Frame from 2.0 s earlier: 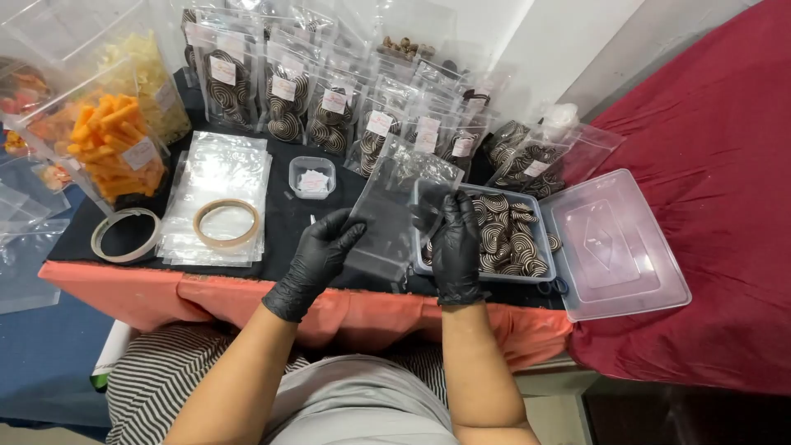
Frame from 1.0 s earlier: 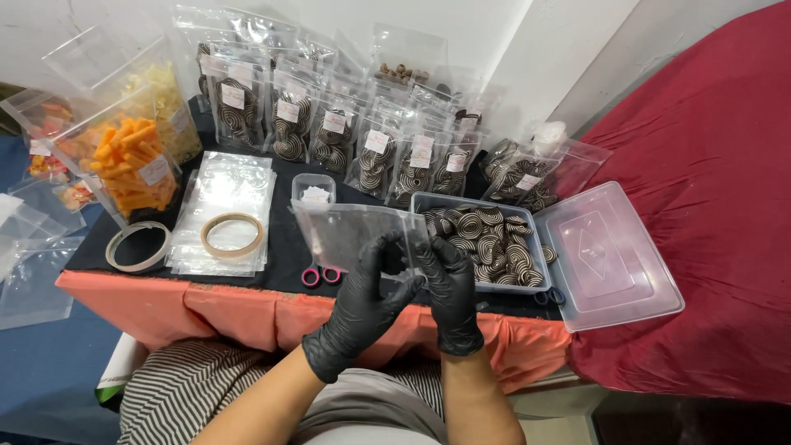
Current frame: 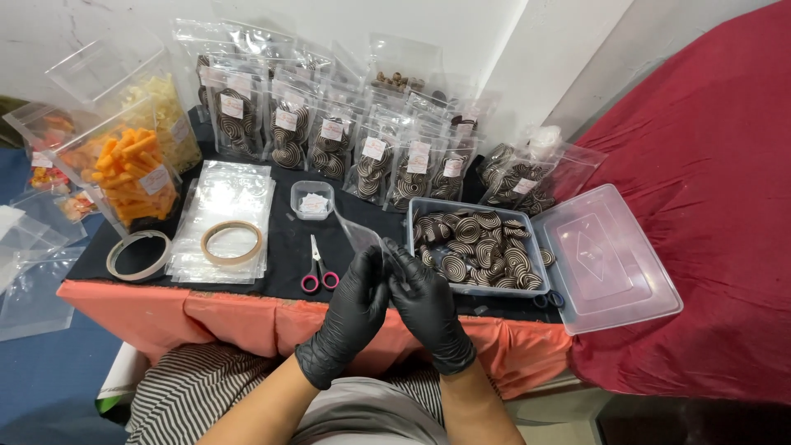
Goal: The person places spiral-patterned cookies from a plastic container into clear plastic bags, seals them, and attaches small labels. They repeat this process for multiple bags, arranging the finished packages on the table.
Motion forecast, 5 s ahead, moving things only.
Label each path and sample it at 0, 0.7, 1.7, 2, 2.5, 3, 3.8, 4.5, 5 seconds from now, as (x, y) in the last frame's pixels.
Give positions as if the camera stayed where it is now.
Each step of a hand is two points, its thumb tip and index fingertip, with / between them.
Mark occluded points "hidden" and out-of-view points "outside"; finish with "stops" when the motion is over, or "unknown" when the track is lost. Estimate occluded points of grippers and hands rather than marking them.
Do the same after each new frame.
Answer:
clear zip pouch: (365, 241) (368, 229) (369, 229) (359, 225) (371, 239) (363, 245) (397, 228) (364, 236) (378, 234)
left hand: (385, 272)/(380, 246) (391, 254)/(391, 253) (384, 225)/(405, 236) (349, 208)/(372, 208) (350, 208)/(323, 210) (333, 195)/(295, 202) (402, 266)/(365, 188) (390, 268)/(381, 208) (407, 265)/(389, 207)
right hand: (389, 272)/(386, 238) (396, 264)/(386, 235) (397, 251)/(383, 230) (399, 260)/(399, 251) (380, 263)/(368, 249) (361, 268)/(369, 239) (425, 242)/(412, 240) (458, 239)/(452, 229) (450, 263)/(451, 247)

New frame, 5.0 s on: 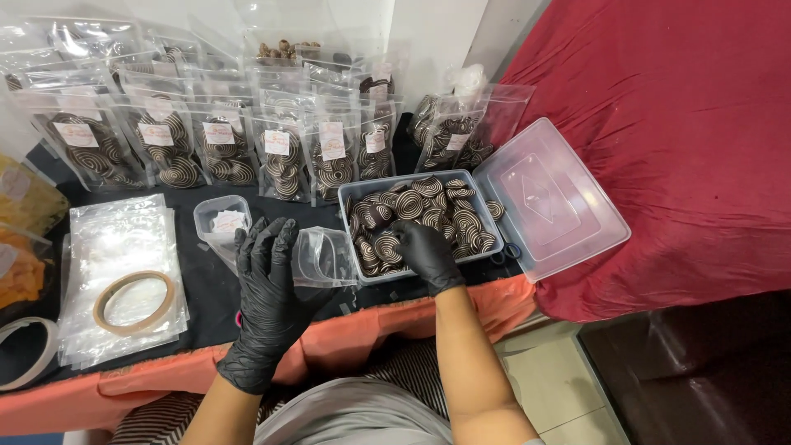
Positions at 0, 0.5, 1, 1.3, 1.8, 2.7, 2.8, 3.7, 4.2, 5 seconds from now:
clear zip pouch: (294, 256) (296, 254) (297, 257) (292, 253) (283, 257) (293, 257) (292, 257) (310, 252) (286, 253) (297, 254)
left hand: (339, 278)/(296, 223) (341, 279)/(293, 221) (337, 281)/(292, 223) (338, 276)/(287, 220) (332, 283)/(278, 224) (337, 277)/(290, 220) (336, 278)/(287, 219) (354, 278)/(324, 214) (330, 274)/(274, 214) (328, 279)/(266, 219)
right hand: (394, 249)/(392, 230) (407, 226)/(408, 210) (362, 237)/(362, 222) (381, 222)/(376, 213) (379, 225)/(379, 210) (364, 232)/(362, 211) (361, 228)/(360, 215) (350, 247)/(355, 236) (405, 208)/(402, 200) (469, 223)/(469, 212)

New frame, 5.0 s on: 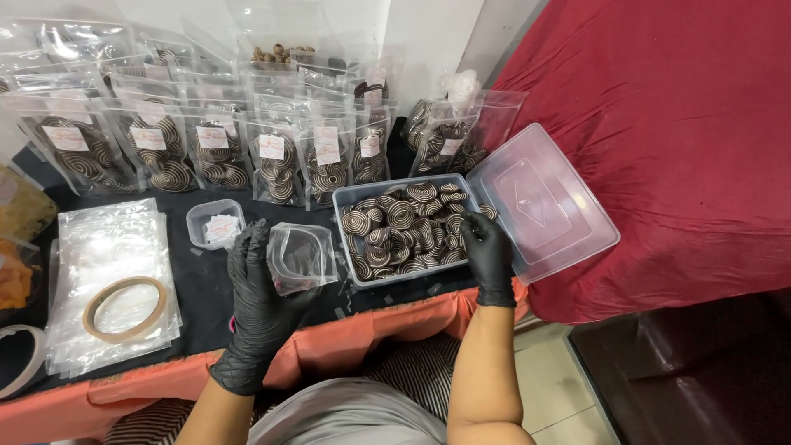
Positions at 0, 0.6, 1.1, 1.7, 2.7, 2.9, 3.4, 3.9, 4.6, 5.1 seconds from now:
clear zip pouch: (294, 257) (298, 256) (301, 256) (298, 252) (322, 240) (322, 241) (312, 239) (289, 233) stops
spiral-patterned cookie: hidden hidden hidden hidden (276, 261) (274, 260) (269, 256) (252, 255) stops
spiral-patterned cookie: (487, 213) (487, 213) (490, 209) (483, 178) (337, 255) (298, 261) (298, 258) (281, 250) stops
left hand: (326, 282)/(263, 222) (333, 284)/(269, 221) (332, 285)/(269, 222) (340, 278)/(284, 223) (293, 277)/(278, 245) (292, 275)/(277, 245) (267, 261)/(262, 244) (248, 256)/(240, 245) stops
right hand: (463, 225)/(464, 214) (429, 234)/(428, 225) (487, 210)/(487, 200) (490, 178)/(497, 167) (362, 234)/(360, 246) (358, 237)/(353, 237) (359, 247)/(353, 228) (374, 243)/(371, 225) (370, 247)/(368, 234) (370, 231)/(375, 233)

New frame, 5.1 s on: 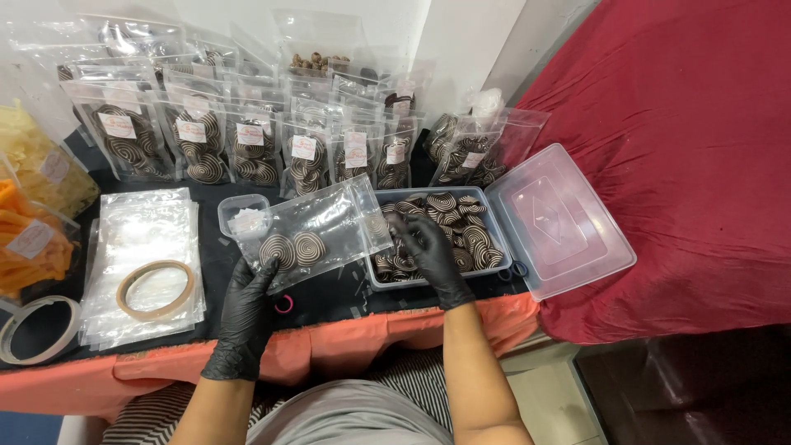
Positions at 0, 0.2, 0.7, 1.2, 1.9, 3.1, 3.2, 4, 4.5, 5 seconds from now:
clear zip pouch: (311, 232) (315, 235) (342, 246) (354, 255) (356, 234) (350, 245) (342, 243) (331, 236) (344, 247) (347, 255)
spiral-patterned cookie: (277, 252) (280, 253) (309, 262) (316, 261) (323, 254) (323, 269) (317, 266) (301, 260) (312, 265) (314, 268)
spiral-patterned cookie: (308, 247) (311, 249) (335, 262) (344, 269) (347, 251) (353, 268) (346, 266) (333, 257) (345, 267) (347, 282)
spiral-patterned cookie: (398, 227) (406, 227) (391, 234) (374, 251) (361, 230) (342, 247) (336, 245) (324, 235) (340, 242) (346, 257)
spiral-patterned cookie: hidden hidden hidden hidden hidden hidden hidden hidden (405, 237) (374, 269)
left hand: (277, 251)/(267, 240) (281, 251)/(272, 242) (303, 264)/(298, 255) (309, 266)/(306, 253) (322, 260)/(325, 258) (328, 276)/(336, 269) (322, 275)/(328, 267) (304, 267)/(307, 258) (313, 277)/(315, 268) (317, 280)/(317, 268)
right hand: (392, 234)/(396, 236) (414, 231)/(412, 222) (381, 240)/(385, 226) (381, 262)/(386, 248) (418, 197)/(404, 197) (397, 263)/(399, 252) (376, 259)/(380, 247) (393, 251)/(399, 249) (404, 222)/(406, 215) (390, 261)/(381, 271)

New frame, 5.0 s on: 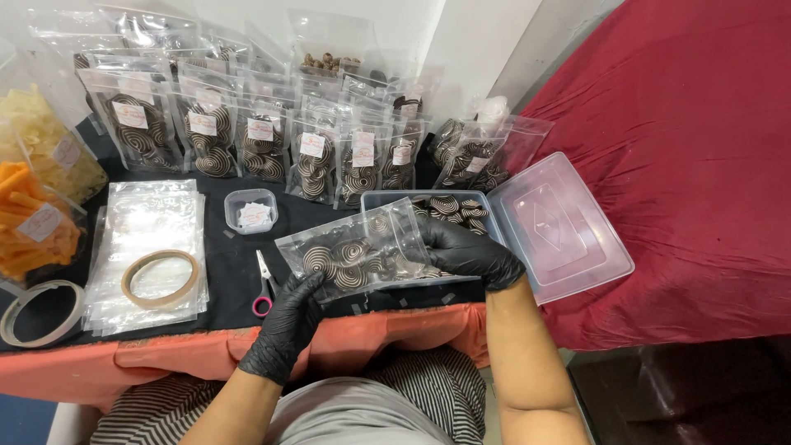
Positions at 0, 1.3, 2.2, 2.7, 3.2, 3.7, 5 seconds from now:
clear zip pouch: (352, 251) (334, 235) (332, 235) (333, 232) (327, 233) (340, 237) (358, 255)
spiral-patterned cookie: (319, 262) (299, 254) (299, 255) (299, 251) (292, 251) (306, 252) (345, 298)
spiral-patterned cookie: (351, 277) (332, 262) (331, 264) (332, 261) (326, 260) (336, 264) (375, 286)
spiral-patterned cookie: (351, 252) (327, 236) (325, 238) (327, 235) (321, 235) (336, 238) hidden
spiral-patterned cookie: (379, 263) (352, 243) (350, 245) (352, 243) (347, 242) (359, 243) hidden
spiral-patterned cookie: hidden hidden hidden hidden hidden (412, 204) (368, 245)
left hand: (319, 276)/(320, 264) (304, 264)/(304, 255) (304, 267)/(302, 258) (305, 262)/(302, 253) (299, 261)/(294, 255) (311, 265)/(307, 255) (362, 281)/(357, 258)
right hand: (396, 256)/(386, 265) (398, 246)/(406, 222) (394, 256)/(397, 237) (395, 242)/(400, 222) (376, 238)/(390, 224) (415, 201)/(418, 182) (372, 257)/(369, 242)

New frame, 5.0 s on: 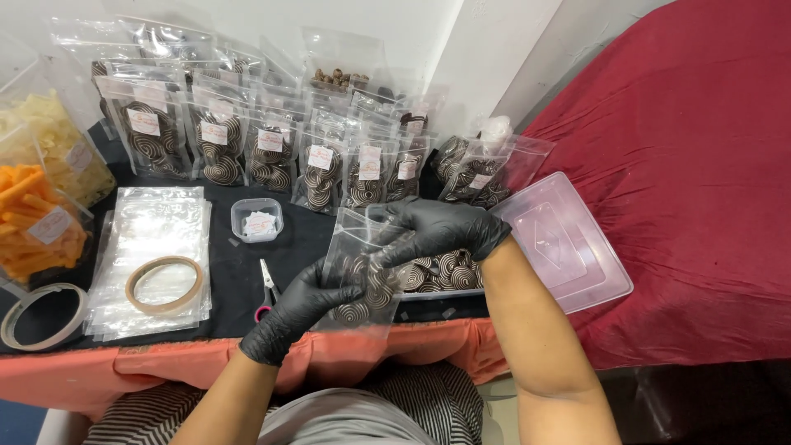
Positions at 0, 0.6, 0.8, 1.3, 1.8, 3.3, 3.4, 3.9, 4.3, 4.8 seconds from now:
clear zip pouch: (362, 268) (363, 294) (365, 294) (328, 269) (334, 265) (343, 262) (344, 263) (350, 265) (339, 265) (340, 263)
spiral-patterned cookie: (349, 311) (341, 334) (339, 334) hidden hidden hidden hidden hidden hidden hidden
spiral-patterned cookie: (378, 300) (371, 326) (370, 326) hidden hidden hidden hidden hidden hidden hidden
spiral-patterned cookie: hidden hidden hidden hidden hidden (361, 232) (367, 241) (373, 250) (361, 253) (353, 251)
left hand: (364, 295)/(360, 271) (364, 296)/(364, 283) (363, 312)/(363, 284) (338, 279)/(329, 256) (344, 282)/(335, 255) (341, 282)/(333, 250) (346, 285)/(338, 252) (353, 281)/(345, 249) (346, 266)/(340, 242) (334, 262)/(331, 247)
right hand: (379, 272)/(375, 257) (383, 286)/(385, 282) (382, 277)/(384, 275) (438, 232)/(436, 228) (423, 247)/(425, 234) (368, 227)/(365, 215) (369, 237)/(368, 223) (367, 243)/(369, 241) (368, 255)/(370, 245) (372, 213)/(368, 200)

